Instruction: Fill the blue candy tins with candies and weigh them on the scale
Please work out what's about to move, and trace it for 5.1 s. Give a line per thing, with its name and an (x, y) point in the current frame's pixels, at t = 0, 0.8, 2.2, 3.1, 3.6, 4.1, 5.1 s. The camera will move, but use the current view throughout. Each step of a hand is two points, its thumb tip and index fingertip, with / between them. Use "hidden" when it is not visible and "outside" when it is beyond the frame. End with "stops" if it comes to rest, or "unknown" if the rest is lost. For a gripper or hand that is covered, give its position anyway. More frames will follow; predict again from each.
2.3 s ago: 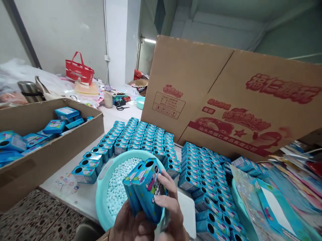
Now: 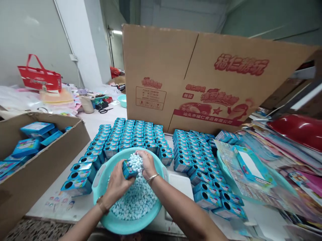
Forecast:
blue candy tin: (128, 165) (130, 166) (114, 165) (134, 169) (129, 162) (129, 162) (116, 174)
blue candy tin: (130, 172) (131, 173) (116, 173) (136, 177) (130, 169) (130, 169) (115, 186)
left hand: (133, 177)/(126, 161) (131, 176)/(130, 159) (122, 174)/(111, 161) (135, 178)/(133, 164) (132, 173)/(130, 158) (131, 177)/(130, 160) (121, 189)/(117, 168)
right hand: (139, 153)/(137, 155) (140, 148)/(136, 153) (112, 194)/(118, 186) (140, 157)/(139, 159) (134, 149)/(134, 151) (132, 153)/(131, 154) (129, 185)/(128, 171)

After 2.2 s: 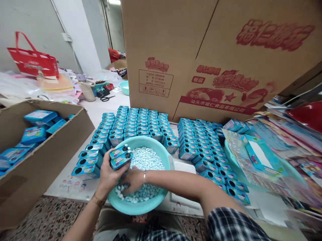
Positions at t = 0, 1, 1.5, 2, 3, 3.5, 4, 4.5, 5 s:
blue candy tin: (119, 153) (140, 157) (135, 149) (135, 150) (122, 162) (130, 158) (134, 162) (135, 160) (136, 161)
blue candy tin: (122, 161) (142, 164) (136, 157) (136, 157) (122, 173) (128, 168) (130, 172) (134, 169) (135, 170)
handful of pale blue candies: hidden (143, 154) (141, 149) (140, 151) hidden hidden (156, 162) (147, 156) hidden
left hand: (128, 161)/(117, 149) (141, 165)/(138, 152) (138, 160)/(135, 146) (137, 164)/(136, 148) (128, 175)/(123, 156) (133, 174)/(128, 152) (134, 180)/(131, 156) (136, 176)/(134, 154) (140, 177)/(140, 155)
right hand: (120, 179)/(125, 172) (146, 145)/(144, 147) (140, 137)/(139, 139) (137, 142)/(137, 142) (135, 171)/(133, 158) (145, 180)/(143, 176) (155, 151)/(155, 153) (152, 144)/(152, 146) (147, 150)/(143, 151)

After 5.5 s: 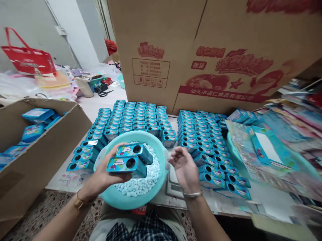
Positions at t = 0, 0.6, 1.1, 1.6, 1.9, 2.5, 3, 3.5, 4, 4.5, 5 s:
blue candy tin: (133, 152) (188, 159) (188, 166) (188, 166) (188, 166) (188, 166) (191, 161) (161, 153) (159, 149) (190, 163) (187, 165)
blue candy tin: (126, 166) (187, 167) (144, 151) (123, 158) (126, 161) (123, 162) stops
left hand: (132, 175)/(127, 143) (196, 177)/(192, 162) (158, 157)/(148, 141) (130, 158)/(124, 150) (132, 164)/(125, 150) (169, 152)/(165, 134) (190, 163)/(197, 158) (156, 151)/(165, 149) (158, 151)/(165, 144) (190, 166)/(191, 157) (171, 152)/(163, 132)
right hand: (183, 148)/(178, 150) (262, 185)/(255, 184) (265, 187)/(258, 184) (139, 184)/(140, 178) (135, 179)/(135, 178) (150, 176)/(148, 177) (233, 168)/(227, 164) (170, 144)/(168, 143) (176, 146)/(177, 146) (250, 168)/(248, 170) (239, 166)/(232, 168)

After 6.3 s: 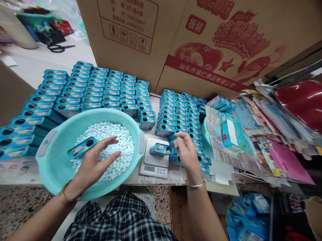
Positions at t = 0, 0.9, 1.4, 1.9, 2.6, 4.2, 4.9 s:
blue candy tin: (162, 150) (162, 150) (162, 150) (162, 150) (162, 150) (162, 115) (153, 94)
left hand: (121, 152)/(117, 137) (119, 152)/(115, 137) (119, 152)/(115, 137) (118, 152)/(114, 137) (117, 153)/(113, 137) (142, 125)/(146, 109) (75, 148)/(64, 123)
right hand: (178, 138)/(175, 137) (198, 141)/(200, 140) (178, 145)/(174, 142) (174, 147)/(165, 143) (208, 145)/(203, 143) (162, 107)/(171, 111) (152, 86)/(156, 86)

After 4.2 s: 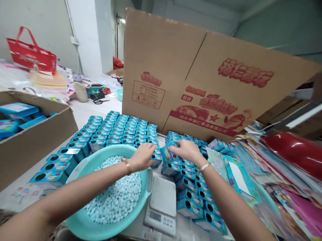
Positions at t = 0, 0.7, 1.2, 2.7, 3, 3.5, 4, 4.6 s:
blue candy tin: (170, 153) (161, 135) stops
blue candy tin: (103, 178) (103, 178) (103, 178) (115, 159) (165, 171) (171, 187) stops
handful of pale blue candies: hidden hidden hidden (134, 184) (202, 202) (211, 206) (201, 184) hidden
left hand: (153, 161)/(157, 148) (99, 176)/(102, 154) (88, 184)/(89, 163) (115, 162)/(112, 151) (164, 175)/(164, 165) (168, 186)/(163, 156) (148, 181)/(145, 159) (174, 197)/(176, 177)
right hand: (170, 147)/(177, 151) (161, 129)/(164, 129) (165, 126)/(168, 127) (135, 171)/(135, 178) (202, 189)/(203, 197) (216, 193)/(217, 199) (207, 174)/(202, 179) (188, 172)/(184, 175)

